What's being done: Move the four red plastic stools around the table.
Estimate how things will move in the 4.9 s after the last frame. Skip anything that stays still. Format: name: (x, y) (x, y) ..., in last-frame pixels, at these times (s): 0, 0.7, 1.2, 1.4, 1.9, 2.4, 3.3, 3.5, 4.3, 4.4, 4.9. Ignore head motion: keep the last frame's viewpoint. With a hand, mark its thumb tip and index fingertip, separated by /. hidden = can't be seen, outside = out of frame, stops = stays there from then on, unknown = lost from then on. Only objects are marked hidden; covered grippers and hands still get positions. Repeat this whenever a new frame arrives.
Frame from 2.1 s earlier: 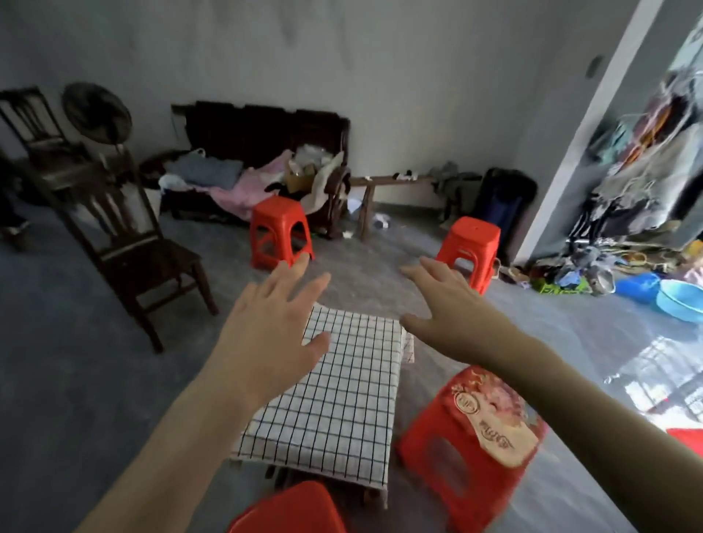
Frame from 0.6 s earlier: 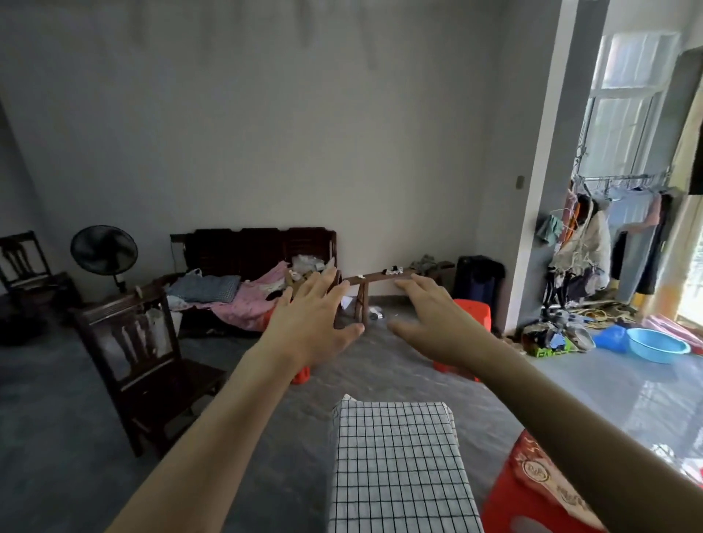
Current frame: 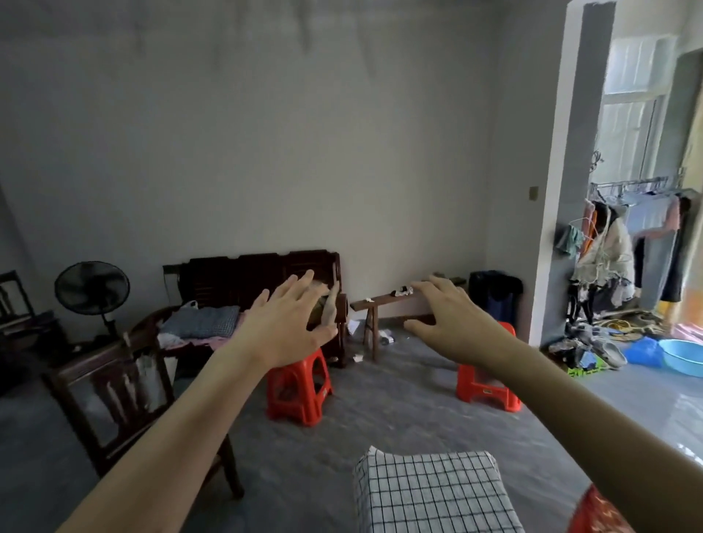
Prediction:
left hand: (338, 323)/(326, 280) (265, 284)/(264, 256) (236, 281)/(239, 262) (245, 277)/(247, 259) (258, 259)/(258, 246) (261, 250)/(262, 239) (288, 243)/(290, 236) (293, 244)/(296, 237) (297, 260)/(302, 256) (296, 267)/(300, 263) (289, 312)/(291, 310)
right hand: (402, 318)/(412, 279) (291, 275)/(312, 249) (262, 276)/(276, 258) (269, 270)/(280, 254) (282, 250)/(291, 238) (282, 241)/(289, 231) (308, 239)/(315, 232) (311, 241)/(317, 235) (310, 259)/(317, 252) (308, 266)/(316, 259) (300, 316)/(309, 309)

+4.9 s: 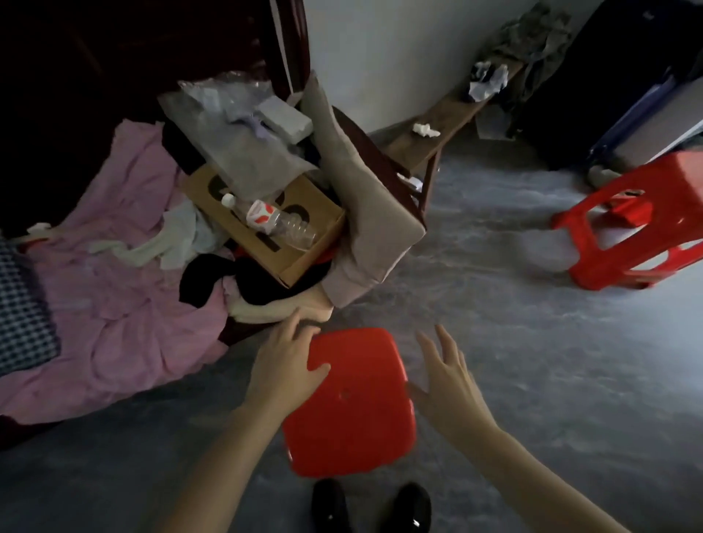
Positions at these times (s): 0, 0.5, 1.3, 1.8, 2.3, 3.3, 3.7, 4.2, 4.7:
plain red plastic stool: (350, 401) (350, 401) (379, 407) (496, 430) (669, 506) outside outside outside outside
left hand: (332, 364)/(320, 329) (332, 416)/(312, 375) (370, 412)/(363, 372) (521, 433)/(523, 393) outside outside outside outside outside
right hand: (406, 381)/(416, 327) (373, 409)/(385, 367) (415, 419)/(437, 383) (554, 474)/(596, 456) outside outside outside outside outside

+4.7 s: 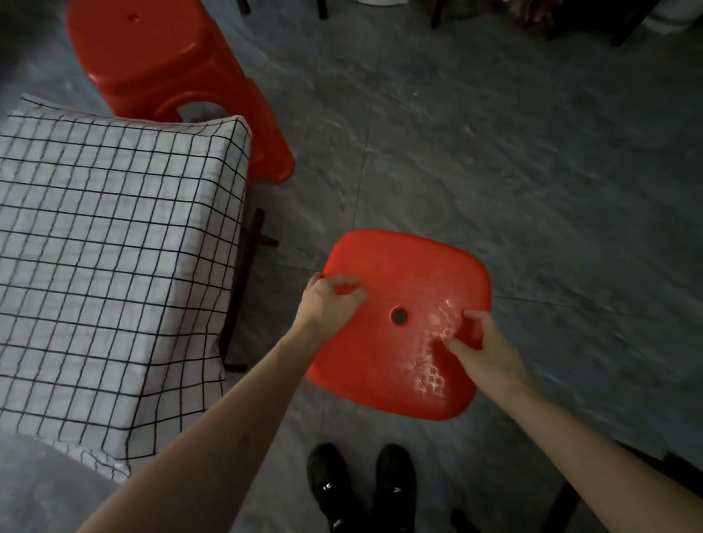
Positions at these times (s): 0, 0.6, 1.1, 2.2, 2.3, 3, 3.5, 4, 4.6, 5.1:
plain red plastic stool: (400, 324) (386, 311) stops
left hand: (364, 293)/(360, 279) (345, 265)/(347, 203) unknown
right hand: (447, 337)/(463, 310) (474, 290)/(485, 214) unknown

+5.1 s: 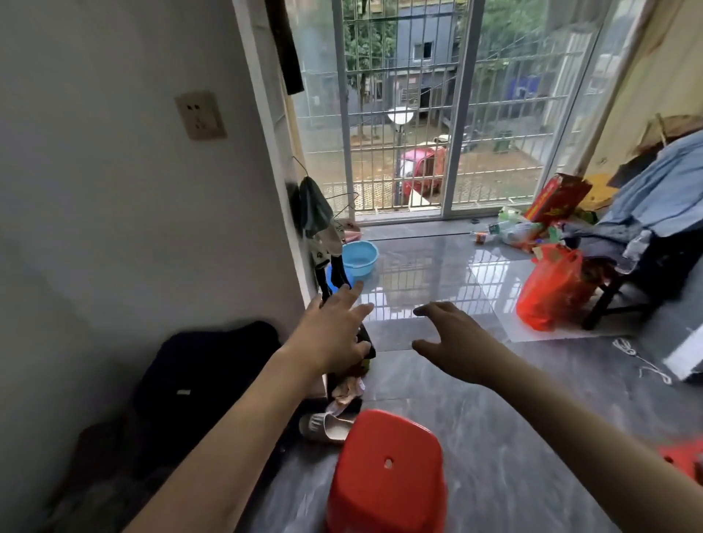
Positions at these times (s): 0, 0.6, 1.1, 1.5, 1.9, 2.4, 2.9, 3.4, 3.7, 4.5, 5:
plain red plastic stool: (388, 475) (388, 475) (388, 475) (388, 475) (392, 501) (389, 493) (394, 496) (451, 515) outside outside outside
left hand: (370, 342)/(375, 297) (390, 352)/(406, 323) (372, 427)/(385, 402) (373, 470)/(376, 445) (371, 471)/(374, 447) (372, 469)/(360, 430) (376, 471)/(374, 435) (434, 489)/(447, 438) outside/(572, 491) outside outside
right hand: (410, 342)/(415, 310) (425, 382)/(445, 351) (404, 453)/(426, 429) (398, 465)/(422, 448) (397, 480)/(422, 453) (397, 477)/(422, 449) (406, 490)/(431, 462) (465, 522)/(512, 511) outside unknown

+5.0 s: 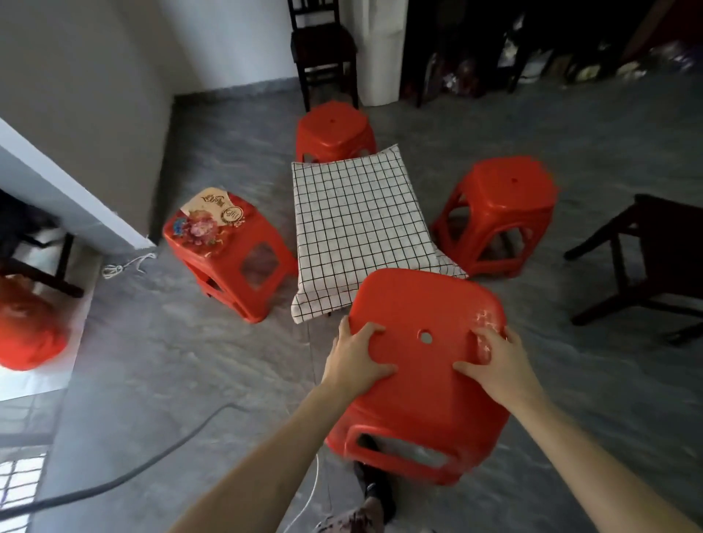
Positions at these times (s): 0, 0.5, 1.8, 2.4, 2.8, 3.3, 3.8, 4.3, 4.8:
plain red plastic stool: (421, 368) (405, 349) (374, 346) stops
left hand: (399, 370)/(385, 327) (386, 356)/(377, 331) (342, 291)/(329, 260) (233, 253)/(198, 184) outside outside outside outside outside
right hand: (455, 367)/(473, 330) (424, 351)/(439, 325) (416, 256)/(400, 219) (303, 207)/(279, 153) outside outside outside outside outside

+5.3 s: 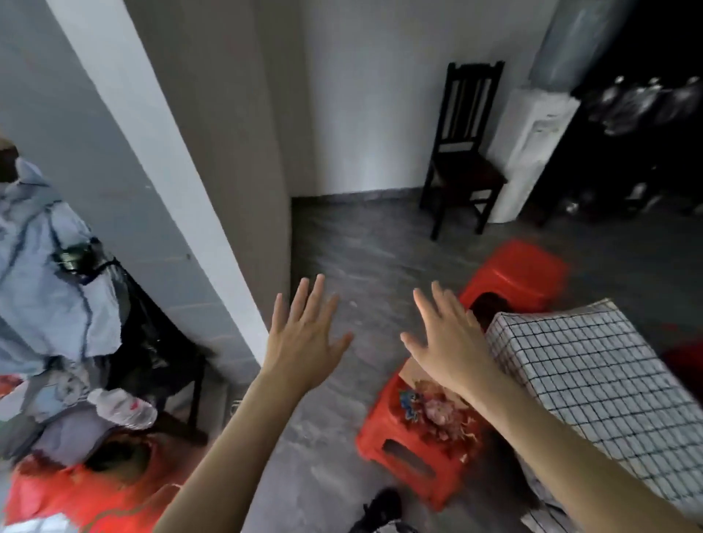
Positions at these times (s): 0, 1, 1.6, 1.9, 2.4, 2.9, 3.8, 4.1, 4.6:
red plastic stool with floral seat: (426, 426) (426, 426) (426, 426) (431, 428) (429, 424) (449, 443) (447, 433) (456, 428) (453, 430)
left hand: (354, 331)/(337, 289) (442, 329)/(451, 310) (418, 400)/(433, 372) (414, 408)/(431, 374) (415, 406)/(430, 379) (450, 400)/(461, 393) (425, 398)/(455, 381) (434, 393)/(463, 376) (431, 395)/(460, 377)
right hand: (403, 329)/(420, 284) (480, 366)/(518, 354) (449, 423)/(473, 409) (449, 403)/(477, 386) (451, 402)/(480, 387) (465, 430)/(507, 440) (444, 443)/(493, 449) (451, 435)/(500, 443) (448, 438)/(494, 445)

